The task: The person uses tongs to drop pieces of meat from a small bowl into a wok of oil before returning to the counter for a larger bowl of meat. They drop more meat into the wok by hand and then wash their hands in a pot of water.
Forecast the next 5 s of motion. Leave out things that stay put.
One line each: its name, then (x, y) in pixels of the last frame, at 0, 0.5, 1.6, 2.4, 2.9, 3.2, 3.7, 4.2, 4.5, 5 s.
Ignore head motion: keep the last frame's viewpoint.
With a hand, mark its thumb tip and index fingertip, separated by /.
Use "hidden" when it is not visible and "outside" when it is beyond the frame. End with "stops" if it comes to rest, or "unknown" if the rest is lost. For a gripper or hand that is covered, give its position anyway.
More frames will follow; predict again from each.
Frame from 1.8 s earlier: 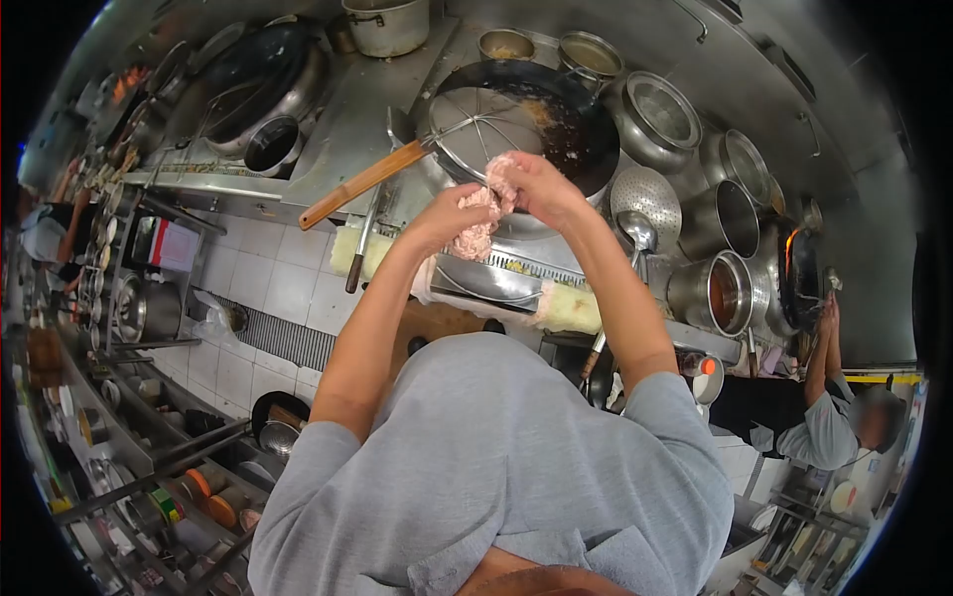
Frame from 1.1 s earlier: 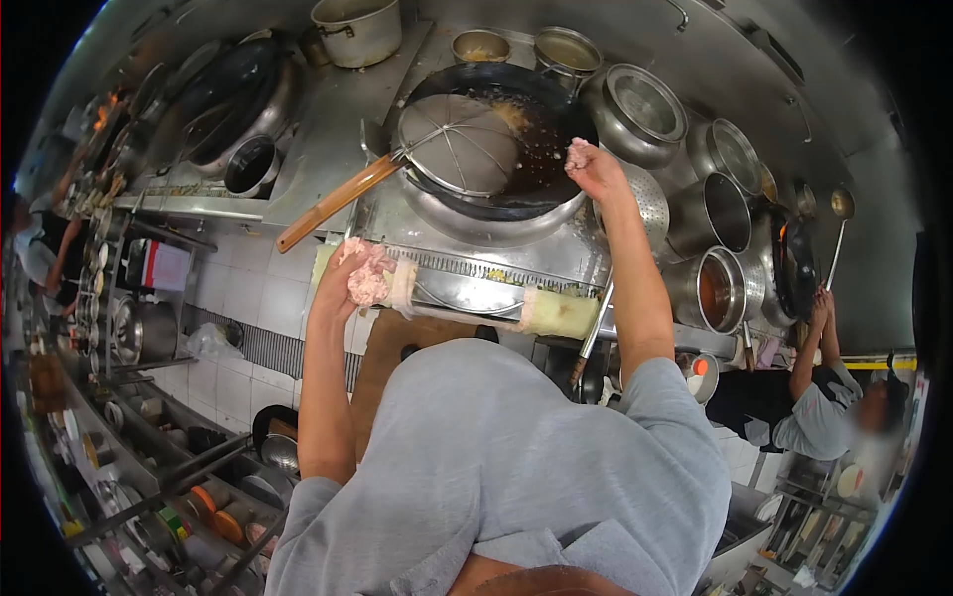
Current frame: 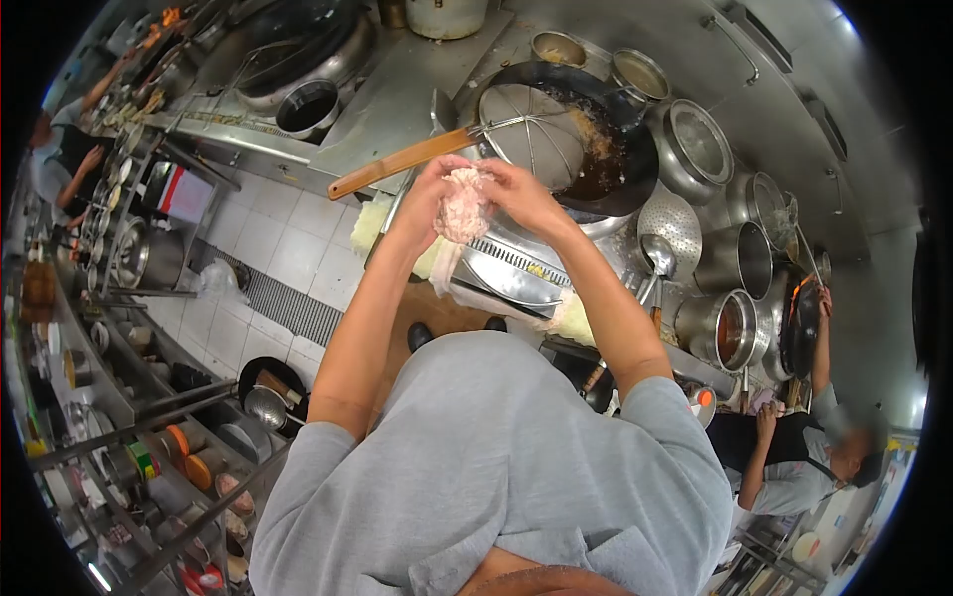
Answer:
clump of raw pink meat pieces: (463, 206) (476, 220) (481, 230) (473, 236) (487, 251) (485, 250) (449, 244) (491, 209) (481, 208) (458, 222)
left hand: (459, 184)/(468, 160) (476, 196)/(484, 186) (487, 202)/(494, 201) (480, 208)/(482, 206) (498, 216)/(501, 215) (494, 214)/(504, 209) (440, 204)/(460, 204) (470, 176)/(495, 172) (488, 211)/(488, 194) (460, 209)/(463, 205)
right hand: (475, 188)/(470, 174) (552, 155)/(539, 151) (632, 162)/(627, 164) (529, 172)/(519, 164) (578, 158)/(571, 153) (621, 154)/(622, 153) (621, 154)/(622, 147) (522, 197)/(494, 201) (499, 204)/(493, 198) (575, 154)/(561, 154)

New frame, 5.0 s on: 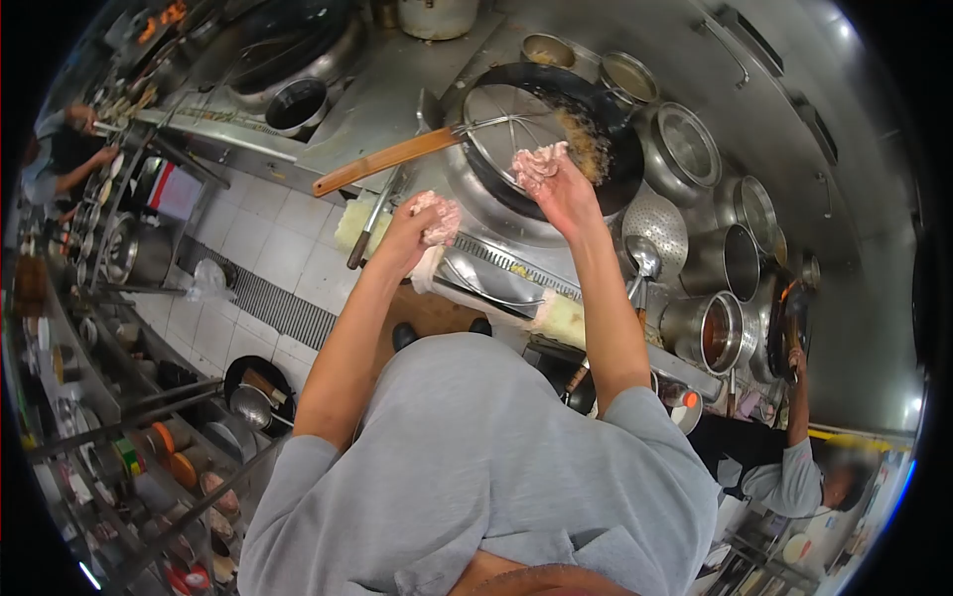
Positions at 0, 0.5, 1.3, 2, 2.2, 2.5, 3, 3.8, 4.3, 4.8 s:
clump of raw pink meat pieces: (438, 219) (422, 246) (409, 223) (440, 203) (461, 198) (488, 200) (486, 190) (536, 197) (526, 207) (530, 213)
left hand: (439, 206)/(443, 202) (420, 233)/(423, 227) (392, 210)/(407, 199) (431, 189)/(434, 188) (445, 185)/(451, 182) (471, 182)/(480, 179) (479, 176)/(483, 173) (517, 172)/(538, 173) (509, 182)/(531, 184) (512, 186)/(525, 183)
right hand: (556, 151)/(542, 151) (626, 149)/(631, 135) (537, 98)/(533, 90) (458, 216)/(463, 208) (495, 188)/(488, 186) (535, 182)/(524, 185) (514, 197)/(508, 186) (671, 230)/(656, 227) (630, 270)/(629, 256) (555, 220)/(552, 203)

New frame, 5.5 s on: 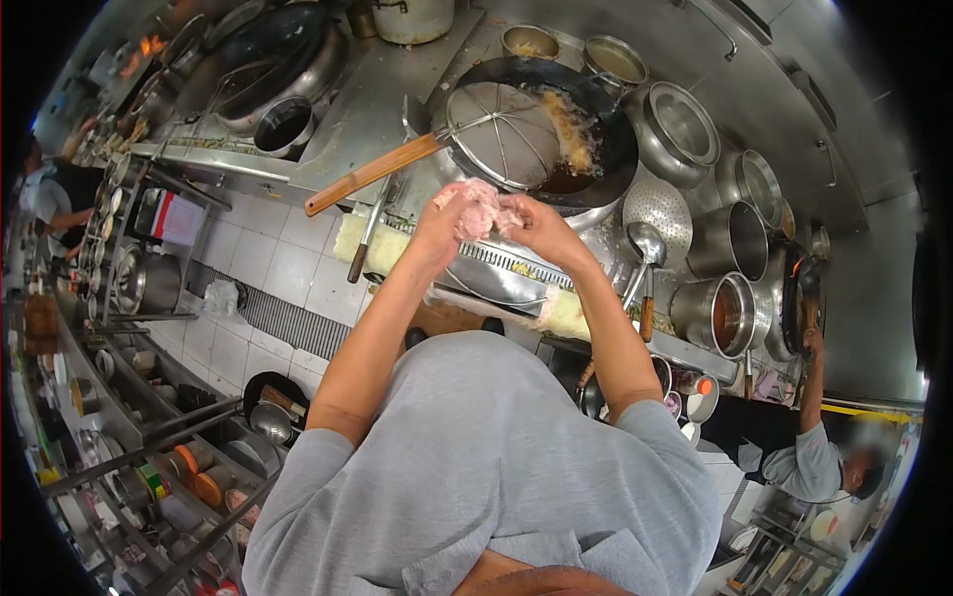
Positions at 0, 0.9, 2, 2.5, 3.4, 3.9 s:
clump of raw pink meat pieces: (475, 210) (414, 239) (393, 278) (436, 203) (471, 215) (411, 271)
left hand: (469, 189)/(477, 186) (410, 220)/(415, 216) (378, 271)/(394, 255) (435, 193)/(444, 184) (477, 200)/(480, 193) (399, 275)/(402, 247)
right hand: (504, 222)/(497, 205) (623, 123)/(620, 119) (582, 102)/(579, 103) (453, 161)/(441, 157) (564, 152)/(560, 151) (603, 125)/(601, 123)

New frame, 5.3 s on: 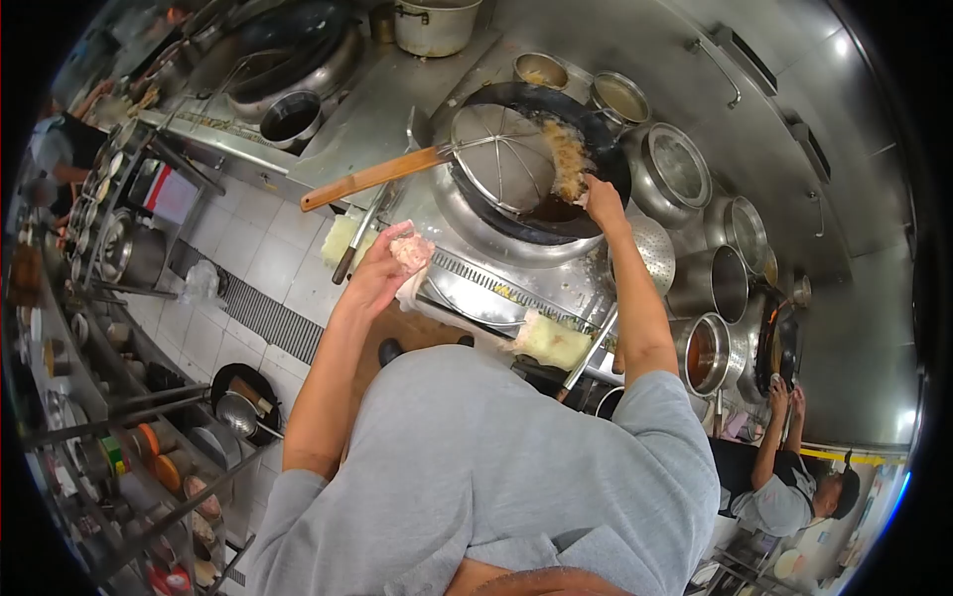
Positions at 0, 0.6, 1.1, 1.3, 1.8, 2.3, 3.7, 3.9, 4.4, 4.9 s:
clump of raw pink meat pieces: (411, 253) (439, 231) (434, 230) (436, 235) (447, 245) (427, 248) (360, 300) (352, 317) (362, 295) (396, 223)
left hand: (407, 263)/(410, 225) (432, 220)/(433, 220) (428, 233)/(426, 217) (426, 228)/(426, 221) (447, 249)/(452, 248) (421, 229)/(437, 230) (356, 293)/(357, 281) (344, 304)/(348, 298) (358, 300)/(357, 280) (389, 223)/(393, 219)
right hand: (589, 192)/(588, 177) (452, 234)/(447, 210) (452, 231)/(449, 220) (454, 228)/(449, 224) (465, 224)/(453, 218) (469, 221)/(467, 187) (564, 113)/(563, 115) (544, 108)/(547, 102) (547, 96)/(546, 95) (412, 225)/(400, 211)

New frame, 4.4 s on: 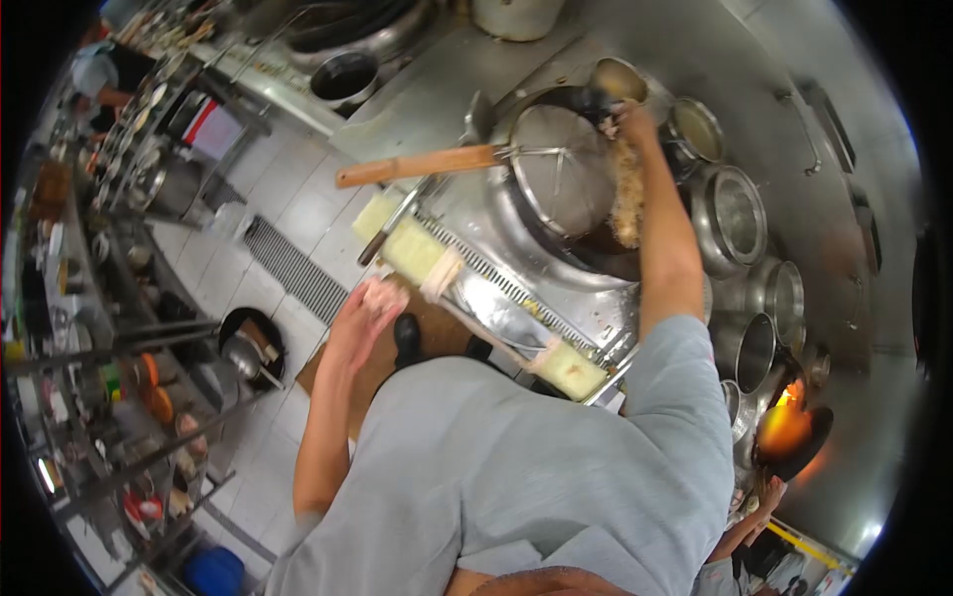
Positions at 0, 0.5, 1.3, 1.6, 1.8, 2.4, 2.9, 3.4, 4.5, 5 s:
clump of raw pink meat pieces: (383, 297) (431, 234) (417, 266) (424, 266) (442, 250) (465, 242) (427, 220) (426, 266) (464, 251) (460, 252)
left hand: (377, 302)/(381, 278) (424, 232)/(430, 227) (410, 264)/(417, 247) (399, 268)/(420, 247) (403, 256)/(432, 227) (439, 249)/(450, 229) (412, 231)/(415, 210) (417, 270)/(425, 243) (448, 251)/(454, 246) (451, 257)/(452, 244)
right hand: (624, 112)/(623, 111) (449, 241)/(439, 221) (661, 215)/(666, 200) (674, 192)/(669, 177) (589, 202)/(593, 174) (505, 239)/(499, 232) (573, 233)/(562, 232) (641, 230)/(646, 229) (477, 245)/(477, 244) (469, 254)/(468, 245)

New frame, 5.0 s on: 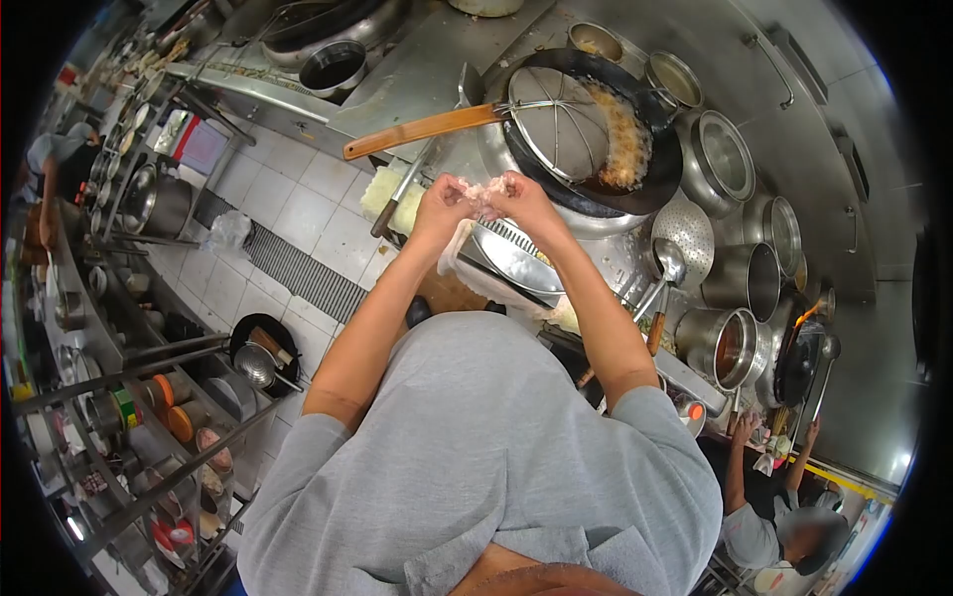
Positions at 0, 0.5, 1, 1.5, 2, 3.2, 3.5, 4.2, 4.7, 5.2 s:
clump of raw pink meat pieces: (479, 195) (480, 201) (480, 203) (469, 209) (455, 206) (558, 181) (640, 173) (672, 168) (660, 146) (617, 88)
left hand: (470, 202)/(470, 190) (479, 208)/(481, 200) (478, 211)/(471, 208) (468, 214)/(463, 216) (451, 211)/(449, 215) (459, 213)/(458, 193) (459, 213)/(466, 206) (453, 236)/(457, 218) (422, 262)/(429, 261) (421, 274)/(428, 272)
right hand: (489, 194)/(486, 188) (489, 202)/(494, 201) (486, 211)/(492, 213) (481, 209)/(481, 212) (461, 207)/(462, 206) (567, 175)/(562, 171) (657, 167)/(647, 158) (676, 154)/(673, 155) (648, 140)/(650, 144) (617, 84)/(616, 79)

